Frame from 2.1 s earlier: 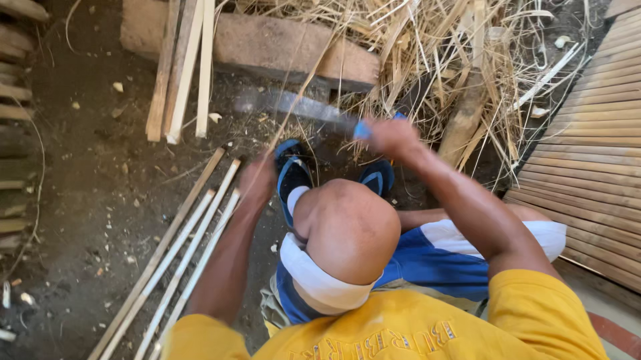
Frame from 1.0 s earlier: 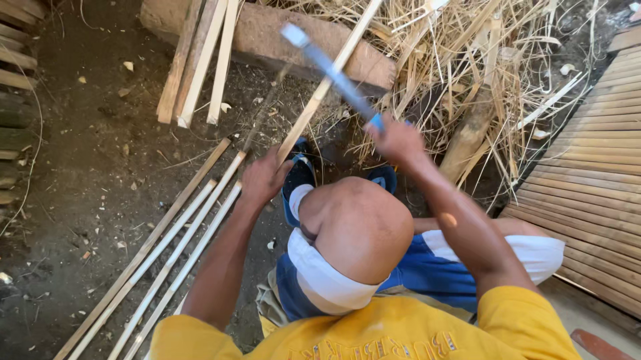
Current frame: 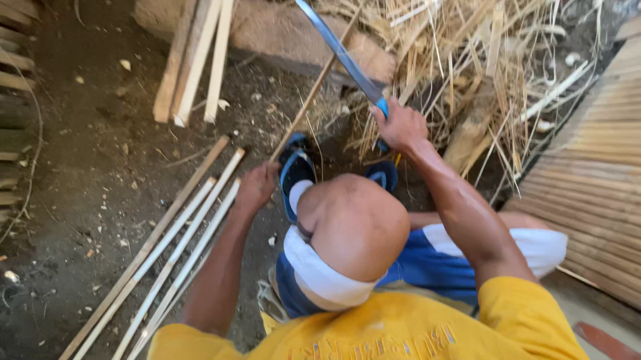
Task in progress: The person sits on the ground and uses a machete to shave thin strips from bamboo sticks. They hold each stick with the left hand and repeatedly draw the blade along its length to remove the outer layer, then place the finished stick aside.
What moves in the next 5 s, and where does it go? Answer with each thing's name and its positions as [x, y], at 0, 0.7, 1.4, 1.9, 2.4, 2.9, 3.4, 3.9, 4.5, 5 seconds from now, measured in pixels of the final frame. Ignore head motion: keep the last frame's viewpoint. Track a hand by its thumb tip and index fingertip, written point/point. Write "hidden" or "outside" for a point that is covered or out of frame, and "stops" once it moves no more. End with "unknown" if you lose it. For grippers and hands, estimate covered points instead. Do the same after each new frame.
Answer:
machete with blue handle: [349, 62] [389, 59] [361, 55] [366, 53] [372, 50] [343, 28] [380, 4] [361, 31] [350, 47] [371, 36]
long pale bamboo strip: [265, 170] [262, 164] [247, 182] [232, 182] [206, 164] outside outside outside outside outside
left hand: [275, 165]/[277, 168] [294, 133]/[285, 131] [265, 169]/[254, 171] [252, 151]/[257, 144] [215, 130]/[217, 122] outside outside outside outside outside
right hand: [367, 112]/[385, 111] [398, 110]/[409, 114] [385, 117]/[400, 114] [385, 101]/[397, 107] [383, 121]/[395, 112] [367, 113]/[376, 92] [379, 76]/[386, 67] [374, 87]/[385, 81] [363, 99]/[360, 104] [377, 101]/[370, 110]

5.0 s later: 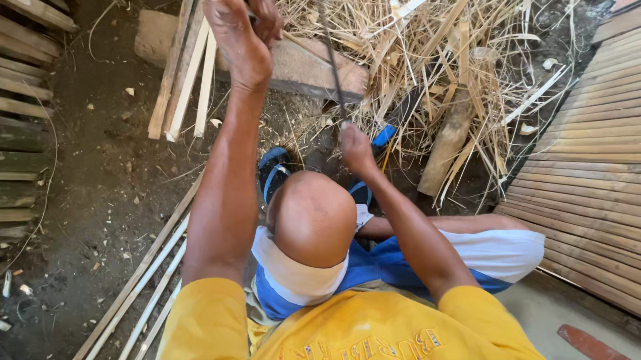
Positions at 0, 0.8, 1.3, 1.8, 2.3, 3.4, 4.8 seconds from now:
machete with blue handle: [334, 70] [320, 72] [333, 70] [311, 72] [269, 105] [306, 76] [286, 133]
long pale bamboo strip: [255, 18] [263, 22] [248, 21] [147, 140] [160, 278] [123, 264] [123, 264]
long pale bamboo strip: [208, 68] [208, 68] [208, 68] [208, 68] [208, 68] [236, 54] [299, 107]
left hand: [215, 7]/[257, 17] outside/[265, 7] [224, 0]/outside [245, 90]/[239, 75] [203, 189]/[204, 182] [228, 101]/[237, 106] [269, 183]/[275, 194]
right hand: [346, 126]/[342, 134] [335, 124]/[332, 137] [341, 119]/[338, 124] [334, 127]/[337, 138] [295, 141]/[303, 145] [328, 134]/[327, 146] [331, 161]/[342, 151]

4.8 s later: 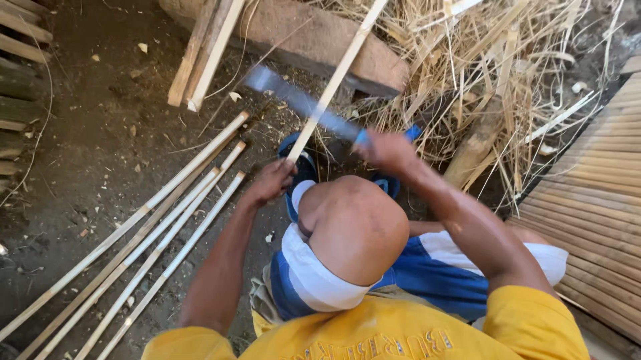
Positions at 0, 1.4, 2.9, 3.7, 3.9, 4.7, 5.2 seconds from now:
machete with blue handle: [316, 111] [359, 62] [369, 61] [374, 62] [354, 77] [342, 76] [395, 48]
long pale bamboo strip: [333, 85] [329, 91] [342, 94] [335, 103] [331, 109] [342, 93] [312, 131]
left hand: [290, 161]/[294, 174] [293, 149]/[295, 161] [300, 156]/[300, 169] [299, 148]/[298, 164] [287, 155]/[289, 172] [325, 113]/[326, 128] [280, 164]/[279, 181]
right hand: [360, 148]/[371, 139] [388, 102]/[400, 105] [381, 106]/[398, 103] [400, 101]/[416, 103] [383, 121]/[395, 124] [380, 122]/[393, 123] [412, 89]/[429, 92]

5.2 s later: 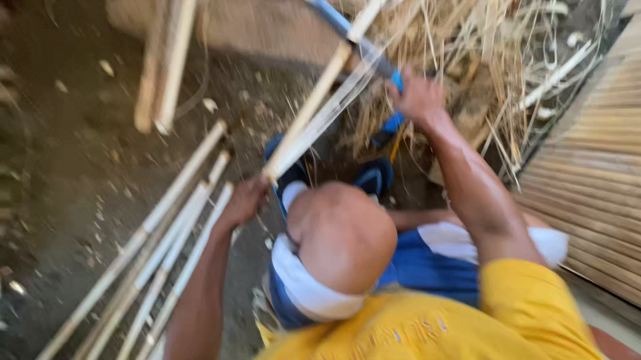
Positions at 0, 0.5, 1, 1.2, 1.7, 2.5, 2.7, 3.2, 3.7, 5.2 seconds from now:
machete with blue handle: [363, 45] [366, 54] [402, 64] [409, 63] [411, 71] [439, 64] [460, 76] [375, 73] [297, 105] [310, 103]
long pale bamboo strip: [285, 145] [257, 176] [274, 141] [292, 125] [326, 97] [326, 97] [326, 97] [293, 123] [281, 136] [274, 150]
bunch of thin bamboo shavings: [322, 120] [304, 123] [338, 107] [334, 113] [332, 112] [378, 68] [448, 2] hidden hidden hidden
left hand: [264, 177]/[266, 193] [246, 193]/[245, 210] [271, 133]/[270, 133] [307, 113]/[303, 89] [314, 131]/[307, 115] [342, 99]/[342, 103] [431, 44]/[415, 22] [289, 121]/[261, 94] [280, 144]/[275, 147] [266, 168]/[272, 175]
right hand: [385, 85]/[404, 84] [388, 98]/[403, 98] [386, 114]/[394, 121] [392, 126]/[394, 133] [400, 136]/[403, 143] [418, 135]/[418, 141] [430, 146]/[432, 149] [390, 147]/[402, 132] [338, 145]/[356, 142] [358, 144]/[374, 135]

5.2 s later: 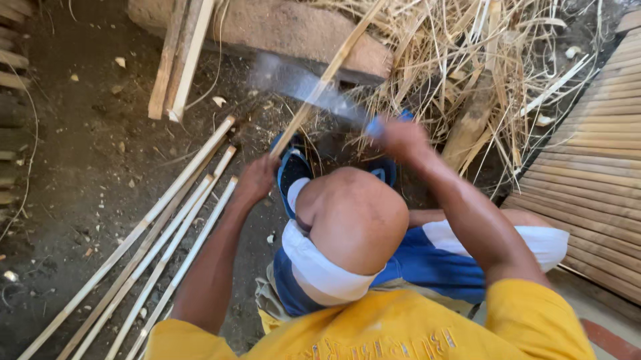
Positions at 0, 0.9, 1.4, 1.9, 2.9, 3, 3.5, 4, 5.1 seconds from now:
machete with blue handle: [320, 96] [324, 88] [310, 138] [395, 42] [351, 54] [345, 53] [333, 74] [330, 71] [398, 66]
long pale bamboo strip: [285, 138] [274, 153] [283, 146] [263, 167] [281, 150] [283, 146] [244, 177] [222, 184] [295, 124]
left hand: [273, 158]/[278, 166] [279, 150]/[270, 154] [285, 148]/[281, 151] [257, 175]/[253, 174] [309, 120]/[300, 106] [305, 119]/[304, 118] [268, 152]/[261, 152] [267, 114]/[276, 109] [286, 128]/[286, 133]
right hand: [366, 139]/[381, 131] [356, 136]/[371, 130] [362, 150]/[375, 139] [402, 93]/[414, 99] [373, 107]/[386, 103] [363, 116]/[382, 103] [368, 118]/[382, 113] [357, 123]/[370, 120] [393, 129]/[400, 135]

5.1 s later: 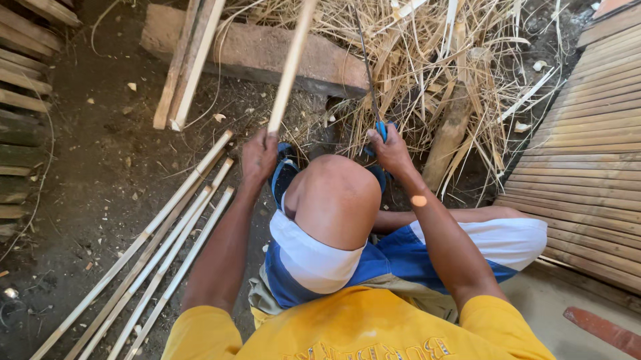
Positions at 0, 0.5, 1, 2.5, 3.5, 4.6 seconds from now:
machete with blue handle: [369, 75] [309, 111] [303, 112] [332, 86] [304, 121] [327, 81]
long pale bamboo strip: [274, 125] [295, 132] [278, 146] [240, 187] [273, 146] [293, 126]
left hand: [271, 135]/[272, 140] [288, 148]/[293, 154] [262, 171]/[262, 177] [234, 204]/[230, 200] [245, 193]/[242, 190] [282, 143]/[280, 142]
right hand: [370, 131]/[378, 137] [348, 150]/[360, 146] [351, 131]/[367, 127] [369, 123]/[389, 120] [349, 135]/[364, 134] [354, 125]/[368, 124]

